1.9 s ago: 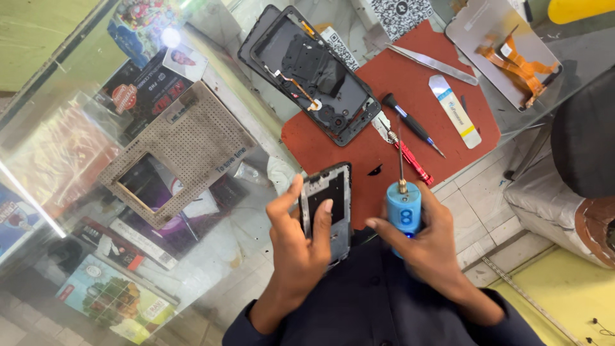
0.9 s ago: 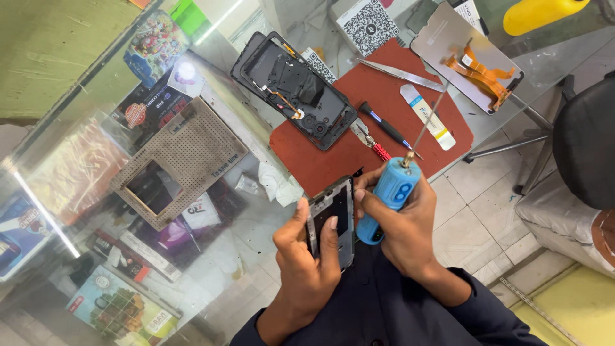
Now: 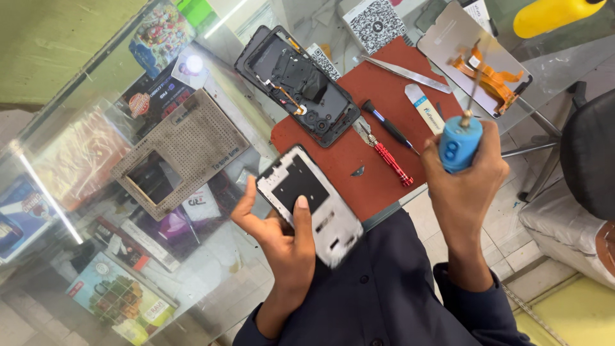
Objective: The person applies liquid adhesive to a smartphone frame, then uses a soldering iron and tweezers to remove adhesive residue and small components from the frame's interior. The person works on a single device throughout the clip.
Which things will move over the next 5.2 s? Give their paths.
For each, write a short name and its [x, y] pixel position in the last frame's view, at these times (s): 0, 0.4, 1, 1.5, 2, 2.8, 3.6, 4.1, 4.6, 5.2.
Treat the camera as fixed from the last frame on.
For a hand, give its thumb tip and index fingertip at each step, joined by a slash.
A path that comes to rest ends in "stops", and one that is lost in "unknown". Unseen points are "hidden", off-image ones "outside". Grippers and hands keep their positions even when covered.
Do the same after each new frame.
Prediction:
silver and black phone mid-frame: [309, 206] [287, 185] [287, 184] [288, 185] [289, 188] [287, 186] [287, 184] stops
blue electric tool with a thin metal rod: [459, 144] [423, 229] [418, 255] [419, 256] [418, 257] [407, 252] [393, 243] [388, 238] [386, 234] [351, 205]
left hand: [303, 201]/[253, 180] [290, 183]/[225, 168] [289, 181]/[225, 165] [293, 187]/[228, 176] [296, 192]/[232, 187] [290, 186]/[225, 174] [288, 180]/[225, 165] [289, 180]/[228, 162] [288, 179]/[227, 160] [287, 176]/[229, 155]
right hand: [428, 138]/[453, 133] [407, 236]/[413, 200] [411, 266]/[406, 223] [411, 266]/[406, 222] [411, 268]/[407, 223] [401, 263]/[400, 221] [381, 253]/[385, 207] [377, 249]/[383, 205] [373, 243]/[381, 197] [345, 217]/[352, 176]

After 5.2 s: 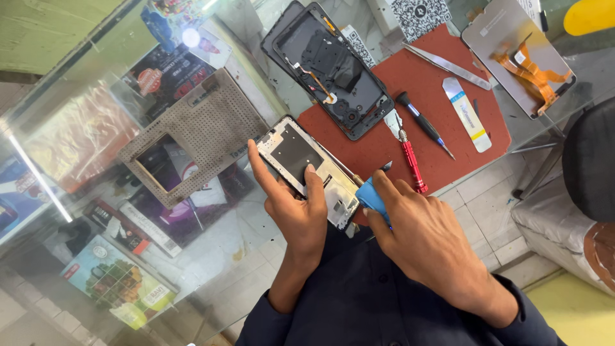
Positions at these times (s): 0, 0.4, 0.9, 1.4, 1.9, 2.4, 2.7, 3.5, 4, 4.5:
silver and black phone mid-frame: [308, 172] [307, 171] [302, 173] [301, 214] [321, 192] [312, 191] [315, 211] [307, 210] stops
blue electric tool with a thin metal rod: [376, 201] [359, 184] [355, 177] [403, 213] [401, 205] [397, 200] [410, 228] [404, 229] stops
left hand: [309, 168]/[248, 142] [309, 168]/[249, 141] [301, 167]/[245, 137] [301, 199]/[287, 147] [303, 145]/[324, 133] [228, 167]/[294, 148] [302, 291]/[277, 184] [325, 219]/[288, 192] stops
right hand: [369, 214]/[377, 171] [353, 195]/[363, 165] [347, 187]/[355, 143] [395, 221]/[401, 184] [403, 216]/[406, 181] [396, 215]/[401, 178] [403, 237]/[406, 196] [394, 235]/[402, 198] stops

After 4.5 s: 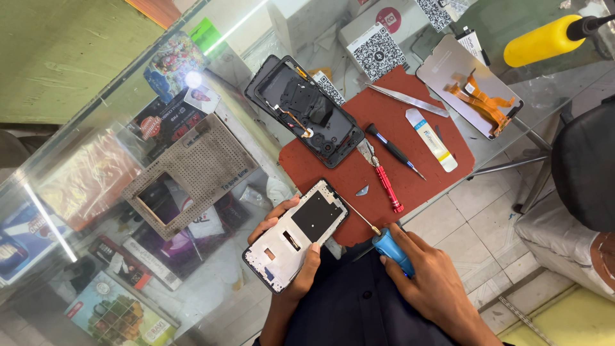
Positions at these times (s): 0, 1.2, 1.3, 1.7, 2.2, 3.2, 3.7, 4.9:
silver and black phone mid-frame: [295, 236] [277, 188] [277, 188] [277, 187] [278, 188] [282, 215] [291, 236] [294, 239]
blue electric tool with a thin metal rod: [393, 251] [402, 236] [403, 236] [403, 236] [403, 237] [400, 239] [399, 245] [398, 247]
left hand: [314, 243]/[275, 220] [276, 194]/[261, 171] [276, 193]/[261, 170] [276, 192]/[261, 170] [276, 193]/[261, 171] [284, 217]/[258, 189] [301, 236]/[267, 215] [307, 239]/[274, 216]
right hand: [385, 259]/[388, 222] [397, 245]/[393, 209] [398, 245]/[393, 209] [398, 245]/[393, 210] [399, 246]/[393, 212] [394, 247]/[396, 213] [391, 255]/[394, 219] [389, 255]/[391, 221]

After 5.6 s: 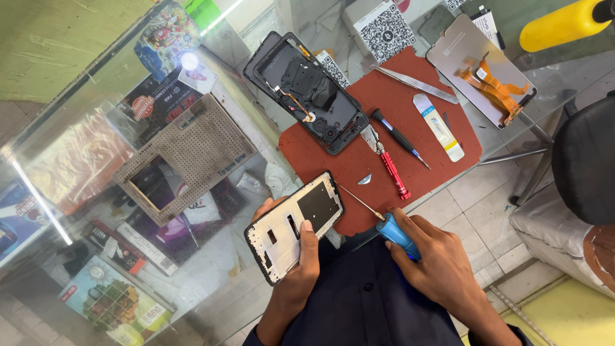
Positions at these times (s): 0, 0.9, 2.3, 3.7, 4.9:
silver and black phone mid-frame: [294, 227] [294, 225] [285, 213] [283, 172] [302, 200]
blue electric tool with a thin metal rod: [398, 236] [390, 233] [388, 229] [380, 236] [394, 224]
left hand: [306, 227]/[273, 203] [309, 228]/[304, 218] [290, 210]/[267, 187] [270, 146]/[265, 139] [302, 173]/[305, 157]
right hand: [390, 245]/[393, 211] [384, 246]/[388, 202] [381, 239]/[387, 195] [373, 244]/[376, 204] [388, 233]/[389, 194]

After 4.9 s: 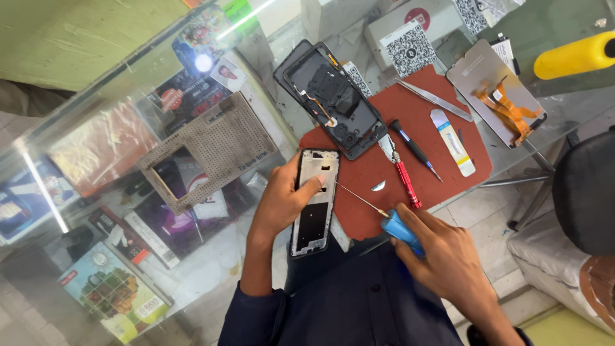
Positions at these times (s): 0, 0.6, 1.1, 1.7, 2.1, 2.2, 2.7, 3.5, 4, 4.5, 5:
silver and black phone mid-frame: [315, 202] [315, 201] [316, 202] [316, 202] [316, 203] [316, 203] [316, 204] [317, 210] [315, 213] [311, 226] [308, 229]
left hand: [318, 175]/[321, 161] [322, 175]/[321, 162] [322, 177]/[321, 162] [322, 176]/[321, 158] [322, 177]/[323, 160] [322, 177]/[322, 160] [322, 178]/[323, 159] [323, 183]/[324, 169] [322, 186]/[323, 174] [319, 200]/[320, 190] [315, 201]/[321, 192]
right hand: [396, 241]/[400, 203] [408, 241]/[402, 202] [408, 246]/[402, 205] [409, 246]/[401, 208] [402, 240]/[400, 201] [401, 240]/[399, 200] [398, 239]/[398, 200] stops

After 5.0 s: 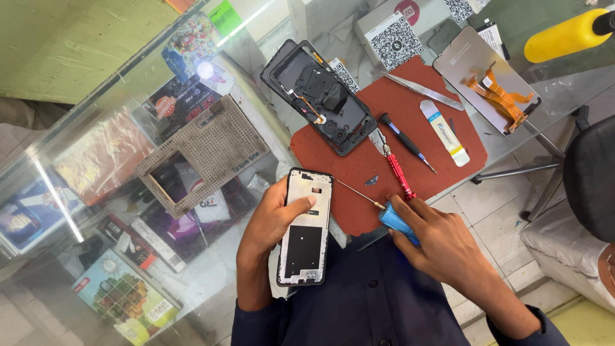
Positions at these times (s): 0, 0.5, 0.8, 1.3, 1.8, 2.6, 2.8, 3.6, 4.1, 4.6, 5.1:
silver and black phone mid-frame: [306, 227] [305, 227] [305, 226] [306, 223] [314, 197] [299, 164] [299, 168] [291, 201] [289, 211] [287, 214] [282, 200]
blue electric tool with a thin metal rod: [400, 223] [400, 223] [400, 224] [420, 213] [469, 85] [479, 85] stops
silver metal tweezers: [425, 91] [425, 91] [425, 91] [425, 91] [425, 91] [425, 91] [413, 85] [402, 224] [368, 210] [360, 204] [361, 193]
left hand: [312, 198]/[317, 189] [311, 198]/[317, 189] [312, 198]/[318, 187] [309, 192]/[315, 181] [309, 177]/[309, 158] [315, 140]/[298, 101] [310, 131]/[297, 95] [309, 217]/[272, 173] [308, 219]/[273, 190] [310, 219]/[272, 191] [301, 211]/[267, 175]
right hand: [395, 232]/[391, 194] [394, 232]/[393, 195] [394, 232]/[393, 195] [407, 218]/[422, 180] [453, 98]/[482, 57] [410, 84]/[416, 74] [403, 84]/[404, 71] [397, 222]/[406, 239] [373, 217]/[368, 197] [368, 216]/[365, 201] [376, 210]/[371, 193]

